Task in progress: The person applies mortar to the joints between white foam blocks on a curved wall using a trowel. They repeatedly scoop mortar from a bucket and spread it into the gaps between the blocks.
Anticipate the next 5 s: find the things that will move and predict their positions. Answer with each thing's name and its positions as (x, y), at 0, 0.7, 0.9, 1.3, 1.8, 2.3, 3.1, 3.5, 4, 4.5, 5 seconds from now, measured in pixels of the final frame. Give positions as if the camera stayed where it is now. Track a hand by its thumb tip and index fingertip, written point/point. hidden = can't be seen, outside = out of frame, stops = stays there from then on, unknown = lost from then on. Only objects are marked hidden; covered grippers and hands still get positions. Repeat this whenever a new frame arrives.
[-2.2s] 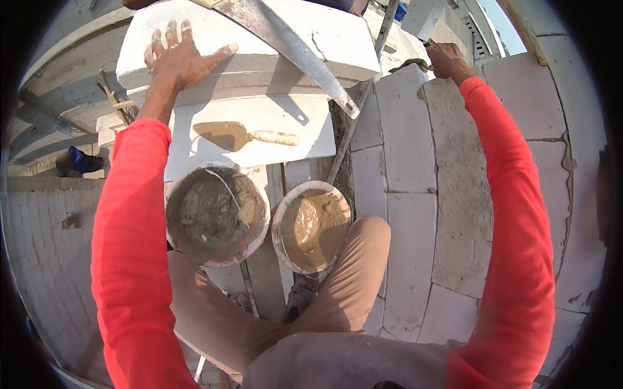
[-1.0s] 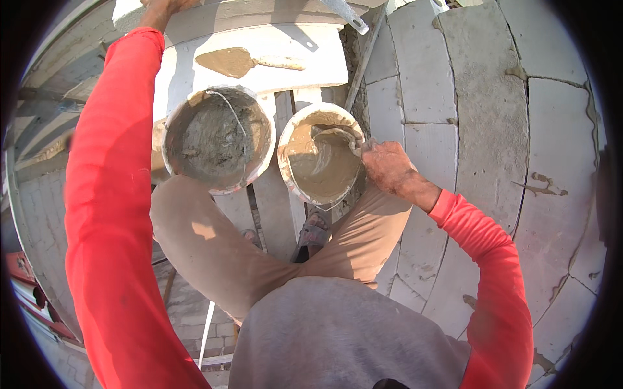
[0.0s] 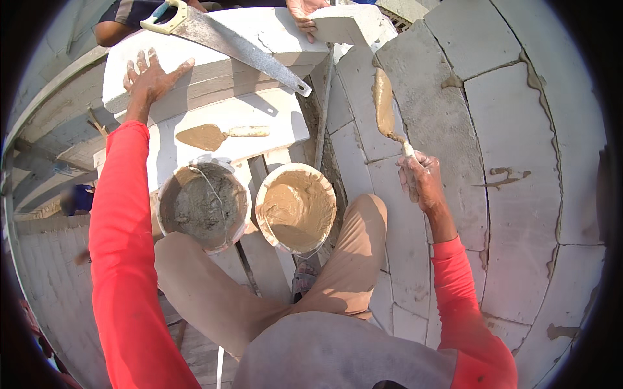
mortar-coated trowel with pale handle: (391, 126) (404, 41) (406, 26) (412, 16) (406, 3) (373, 160) (387, 21) (368, 35) (379, 74) (301, 225) (295, 230)
right hand: (406, 160)/(402, 169) (397, 63)/(402, 73) (403, 50)/(409, 57) (418, 45)/(423, 48) (402, 32)/(409, 35) (400, 173)/(394, 184) (402, 20)/(399, 10) (382, 34)/(380, 30) (426, 89)/(420, 74) (326, 242)/(326, 226) (377, 223)/(368, 215)

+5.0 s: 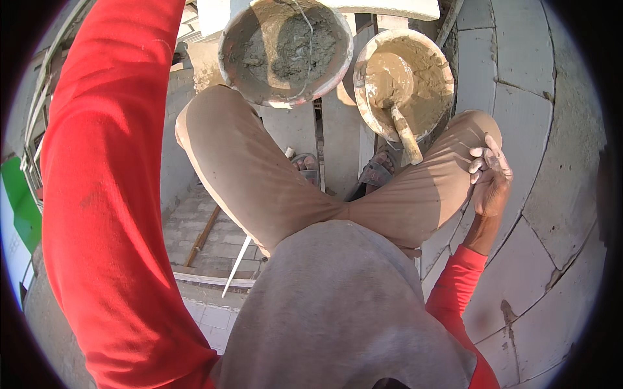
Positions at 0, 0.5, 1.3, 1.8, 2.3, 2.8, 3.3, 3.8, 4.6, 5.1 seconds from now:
right hand: (491, 153)/(484, 139) (495, 131)/(485, 143) (480, 48)/(468, 57) (437, 44)/(439, 44) (426, 46)/(432, 43) (428, 50)/(430, 49) (428, 55)/(432, 53) (427, 58)/(433, 54) (428, 67)/(432, 58) (502, 4)/(525, 1)

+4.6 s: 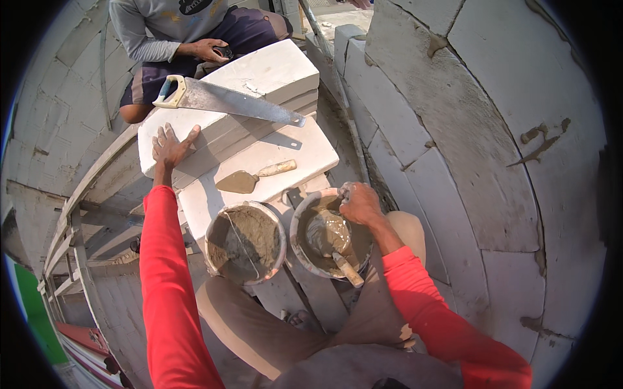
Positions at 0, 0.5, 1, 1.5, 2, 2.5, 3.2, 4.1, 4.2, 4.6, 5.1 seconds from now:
right hand: (344, 207)/(345, 196) (357, 112)/(371, 83) (367, 112)/(383, 91) (389, 189)/(402, 167) (386, 192)/(397, 170) (385, 192)/(397, 172) (389, 197)/(399, 177) (389, 190)/(398, 173) (388, 190)/(397, 173) (337, 108)/(359, 107) (306, 74)/(326, 82)

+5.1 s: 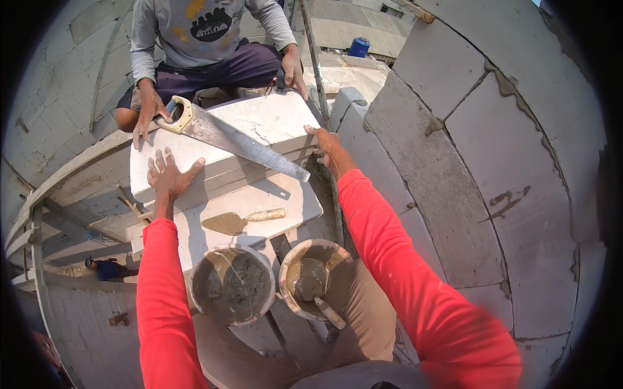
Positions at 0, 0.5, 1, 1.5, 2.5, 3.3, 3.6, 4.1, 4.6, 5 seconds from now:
hand saw with cream and blue handle: (232, 139) (232, 139) (232, 139) (232, 139) (232, 139) (188, 146) (225, 203) (296, 267) (329, 220) (342, 225)
left hand: (204, 164)/(165, 150) (205, 165)/(166, 149) (192, 206)/(164, 186) (196, 254)/(194, 255) (199, 250)/(198, 257) (175, 242)/(178, 233) (132, 214)/(152, 199) (200, 312)/(209, 306) (275, 300)/(285, 300) (268, 307)/(276, 313)
right hand: (307, 129)/(320, 138) (331, 246)/(337, 240) (326, 259)/(333, 250) (326, 255)/(336, 247) (325, 255)/(335, 245) (247, 160)/(239, 163) (330, 236)/(315, 238) (436, 189)/(418, 191) (292, 321)/(298, 301) (365, 296)/(362, 296)

